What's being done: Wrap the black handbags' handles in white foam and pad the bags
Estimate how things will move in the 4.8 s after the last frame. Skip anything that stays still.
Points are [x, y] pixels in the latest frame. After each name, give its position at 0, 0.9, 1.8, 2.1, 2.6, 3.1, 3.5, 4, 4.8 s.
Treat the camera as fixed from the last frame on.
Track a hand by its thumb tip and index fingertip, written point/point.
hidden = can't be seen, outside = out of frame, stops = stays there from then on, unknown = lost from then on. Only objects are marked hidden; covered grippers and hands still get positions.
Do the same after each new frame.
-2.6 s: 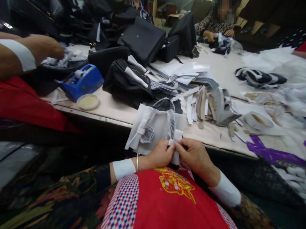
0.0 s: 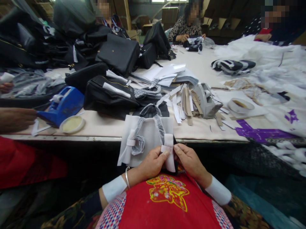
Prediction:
black handbag with gold clasp: [147, 140] [146, 142] [145, 144] [145, 142] [144, 141] [146, 145] [146, 144] [147, 146] [147, 139]
left hand: [169, 152]/[171, 155] [169, 152]/[167, 149] unknown
right hand: [174, 148]/[171, 154] [167, 168]/[168, 171] [159, 138]/[167, 144] [160, 136]/[167, 144] [166, 152]/[162, 147] [170, 156]/[166, 144] [164, 162]/[157, 149] [173, 152]/[174, 149] unknown

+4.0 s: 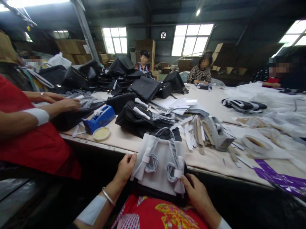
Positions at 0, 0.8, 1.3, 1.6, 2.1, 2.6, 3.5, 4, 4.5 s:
black handbag with gold clasp: [160, 165] [162, 156] [167, 177] [166, 170] [170, 164] [172, 168] [166, 165] [168, 165] [169, 164]
left hand: [135, 154]/[136, 157] [146, 149]/[144, 148] unknown

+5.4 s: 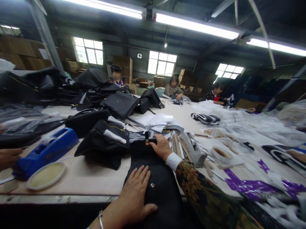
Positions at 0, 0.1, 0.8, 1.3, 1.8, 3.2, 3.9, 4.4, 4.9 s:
black handbag with gold clasp: [152, 186] [152, 185] [153, 183] [154, 184] [154, 183] [151, 212] stops
white tissue sheet: hidden hidden hidden [160, 128] [160, 128] [153, 167] [158, 180] [152, 191] [154, 186]
left hand: [155, 209]/[152, 172] [154, 209]/[152, 172] [151, 210]/[151, 171] [152, 206]/[151, 171] [151, 203]/[151, 171] [146, 155]/[138, 153] [135, 170]/[133, 167] [130, 205]/[126, 204] [134, 171]/[129, 173]
right hand: [151, 142]/[153, 138] [151, 142]/[152, 143] [165, 128]/[164, 128] [161, 129]/[161, 129] [163, 129]/[162, 131] [158, 196]/[151, 206] [185, 162]/[181, 161] [152, 190]/[149, 167] [171, 169]/[176, 155]

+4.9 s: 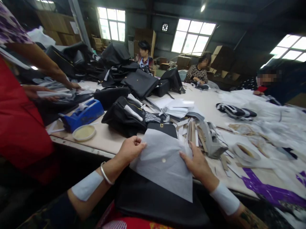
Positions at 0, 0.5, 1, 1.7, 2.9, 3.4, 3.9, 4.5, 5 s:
white tissue sheet: [164, 160] [160, 157] [165, 158] [160, 157] [160, 151] [166, 161] stops
white foam strip: hidden hidden hidden hidden hidden [149, 138] [155, 140] [158, 140] [159, 140]
left hand: [147, 143]/[143, 144] [140, 142]/[135, 129] [174, 166]/[171, 146] [169, 168]/[166, 146] [164, 165]/[165, 145] [170, 171]/[166, 146] [169, 172]/[163, 147] [170, 171]/[163, 145] [169, 172]/[163, 144]
right hand: [183, 151]/[190, 141] [178, 140]/[180, 131] [174, 140]/[176, 130] [171, 158]/[172, 146] unknown

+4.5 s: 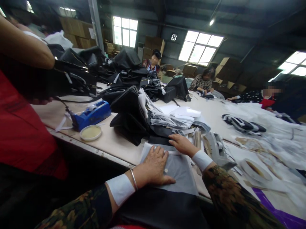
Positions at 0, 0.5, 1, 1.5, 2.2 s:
black handbag with gold clasp: [163, 190] [163, 190] [162, 190] [163, 192] [165, 195]
white tissue sheet: [172, 170] [171, 170] [172, 172] [171, 171] [163, 180]
left hand: [176, 183]/[169, 153] [175, 183]/[168, 152] [175, 183]/[169, 154] [175, 183]/[170, 154] [158, 183]/[159, 169]
right hand: [170, 142]/[168, 139] [171, 134]/[172, 131] [171, 148]/[168, 141] [171, 144]/[168, 145] [177, 173]/[168, 166]

